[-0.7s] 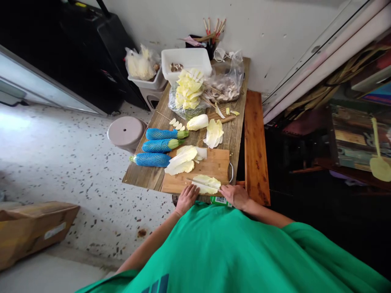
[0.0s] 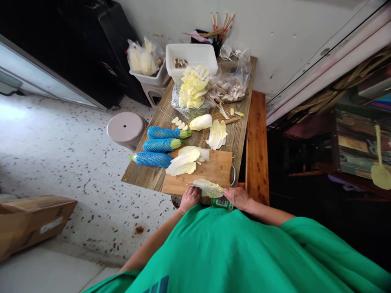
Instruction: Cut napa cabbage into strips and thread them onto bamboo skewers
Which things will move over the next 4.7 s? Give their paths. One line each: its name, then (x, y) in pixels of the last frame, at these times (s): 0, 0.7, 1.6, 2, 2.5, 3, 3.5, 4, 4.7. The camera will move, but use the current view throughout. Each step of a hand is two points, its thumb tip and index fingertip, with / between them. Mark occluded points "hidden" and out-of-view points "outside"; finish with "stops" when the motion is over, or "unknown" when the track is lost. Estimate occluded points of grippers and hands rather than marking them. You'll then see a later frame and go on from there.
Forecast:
steel cleaver: (206, 187) (204, 172) (221, 171) (235, 171) (247, 171) (246, 173) (242, 174) (225, 174) (207, 189)
pale napa cabbage leaf: (208, 188) (208, 189) (185, 157) (183, 155) (183, 155) hidden hidden hidden hidden
tapered cabbage leaf half: hidden (212, 176) (212, 176) (214, 173) (219, 133) stops
broad napa cabbage leaf: hidden hidden hidden hidden hidden (184, 155) (221, 155) (209, 187) (208, 188)
left hand: (199, 195)/(203, 192) (198, 196)/(201, 194) (172, 169)/(175, 163) (208, 180)/(212, 174) (221, 148)/(216, 145) (214, 155)/(212, 151) (210, 160)/(214, 158) (195, 188)/(197, 185) (199, 198)/(201, 194)
right hand: (224, 194)/(227, 195) (220, 180)/(223, 181) (240, 188)/(242, 192) (247, 189)/(245, 190) (255, 189)/(251, 187) (252, 189)/(248, 188) (249, 191)/(245, 190) (240, 190)/(239, 192) (225, 193)/(227, 193)

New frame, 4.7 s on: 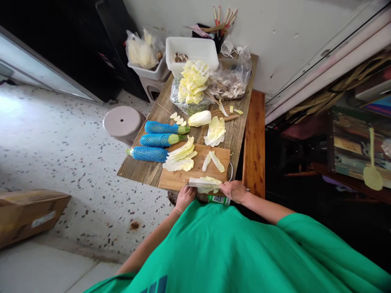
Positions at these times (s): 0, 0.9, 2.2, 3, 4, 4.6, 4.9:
steel cleaver: (203, 185) (199, 175) (210, 178) (235, 151) (243, 141) (230, 125) (231, 129)
broad napa cabbage leaf: (205, 185) (208, 188) (185, 198) (180, 150) stops
short cabbage leaf piece: hidden hidden (205, 187) (208, 190) (213, 154) (210, 153) (210, 150)
left hand: (195, 194)/(198, 190) (195, 193)/(198, 189) (166, 207)/(165, 214) (206, 191)/(213, 187) (214, 163)/(218, 158) (207, 163)/(211, 161) (211, 162)/(211, 162)
right hand: (222, 189)/(224, 190) (215, 179)/(220, 181) (226, 183)/(229, 185) (245, 166)/(245, 171) (244, 160)/(246, 151) (228, 137)/(230, 134) (229, 115)/(230, 112)

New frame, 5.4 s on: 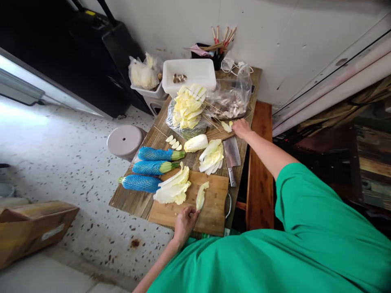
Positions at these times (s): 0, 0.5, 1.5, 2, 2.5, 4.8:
broad napa cabbage leaf: (175, 180) (175, 180) (175, 180) (173, 183) (171, 191) hidden
narrow cabbage strip: (227, 126) (220, 189) (229, 219) (218, 226) (204, 234) (235, 197)
left hand: (199, 211)/(197, 214) (194, 212)/(196, 217) (200, 230)/(198, 230) (163, 199)/(159, 192) (158, 210)/(158, 203) (203, 178)/(205, 181)
right hand: (235, 127)/(235, 130) (223, 194)/(224, 196) (227, 228)/(224, 225) (222, 228)/(219, 225) (208, 231)/(206, 230) (236, 207)/(232, 200)

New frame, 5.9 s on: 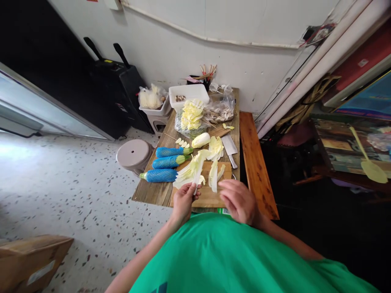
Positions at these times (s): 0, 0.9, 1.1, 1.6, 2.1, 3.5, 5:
narrow cabbage strip: (213, 176) (238, 181) (241, 181) (253, 188) stops
bamboo skewer: hidden (212, 189) (211, 197) (218, 201) (218, 204) (218, 201) (220, 204)
long white-stemmed cabbage strip: (195, 168) (196, 166) (202, 169) (211, 168) (210, 173) (213, 169) (220, 171)
left hand: (198, 184)/(199, 185) (198, 189)/(198, 187) (201, 189)/(202, 189) (206, 194)/(208, 191) (204, 195)/(207, 192) (208, 193)/(212, 192) (215, 198)/(219, 198)
right hand: (222, 195)/(218, 192) (215, 193)/(214, 196) (217, 202)/(214, 203) (224, 206)/(215, 204) (226, 209)/(219, 210) (227, 207)/(218, 206) (227, 206)/(226, 211)

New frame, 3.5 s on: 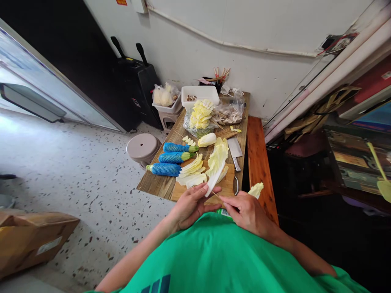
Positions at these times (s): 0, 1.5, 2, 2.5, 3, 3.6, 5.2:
narrow cabbage strip: (256, 190) (255, 191) (239, 190) (232, 201) (243, 181) (242, 184) (251, 162)
bamboo skewer: (218, 196) (220, 199) (233, 207) (231, 193) (228, 189) (231, 195) hidden
long white-stemmed cabbage strip: (217, 165) (223, 168) (214, 162) (218, 158) (219, 154) (236, 168) (250, 157)
left hand: (209, 187)/(213, 187) (215, 192)/(219, 193) (207, 186)/(209, 185) (212, 180)/(216, 178) (213, 176)/(217, 175) (227, 190)/(231, 192) (217, 149)/(216, 150)
right hand: (225, 203)/(217, 201) (226, 202)/(225, 207) (248, 190)/(243, 190) (242, 196)/(240, 216) (237, 193)/(239, 205) (231, 193)/(240, 209) (243, 165)/(242, 174)

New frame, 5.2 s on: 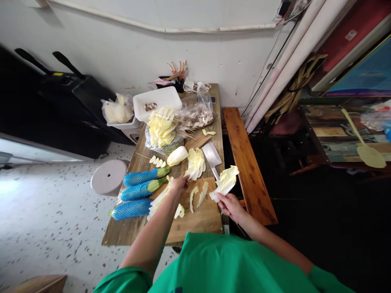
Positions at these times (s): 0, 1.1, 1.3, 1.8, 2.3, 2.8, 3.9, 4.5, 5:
narrow cabbage strip: (227, 184) (212, 216) (211, 218) (211, 220) (211, 225) (213, 224) (209, 224) (211, 220) (220, 206)
bamboo skewer: hidden (194, 222) (193, 222) (192, 225) (192, 233) (193, 233) (188, 231) (193, 235) hidden
long white-stemmed cabbage strip: (225, 178) (208, 210) (207, 210) (208, 212) (207, 217) (209, 216) (205, 212) (209, 208) (217, 197)
ruffled yellow cabbage strip: (194, 165) (187, 192) (187, 194) (189, 198) (188, 199) (188, 199) (182, 195) (195, 210) (208, 196)
left hand: (188, 171)/(189, 172) (179, 209)/(179, 208) (179, 209)/(179, 209) (179, 210)/(179, 211) (180, 214)/(181, 214) (182, 215)/(183, 215) (175, 215)/(176, 221) (191, 228)/(192, 235) (192, 213)/(198, 208)
right hand: (217, 194)/(219, 202) (202, 234)/(206, 240) (201, 235)/(205, 241) (200, 237)/(205, 243) (200, 242)/(209, 254) (200, 243)/(209, 254) (195, 240)/(202, 247) (197, 236)/(205, 246) (207, 223)/(210, 224)

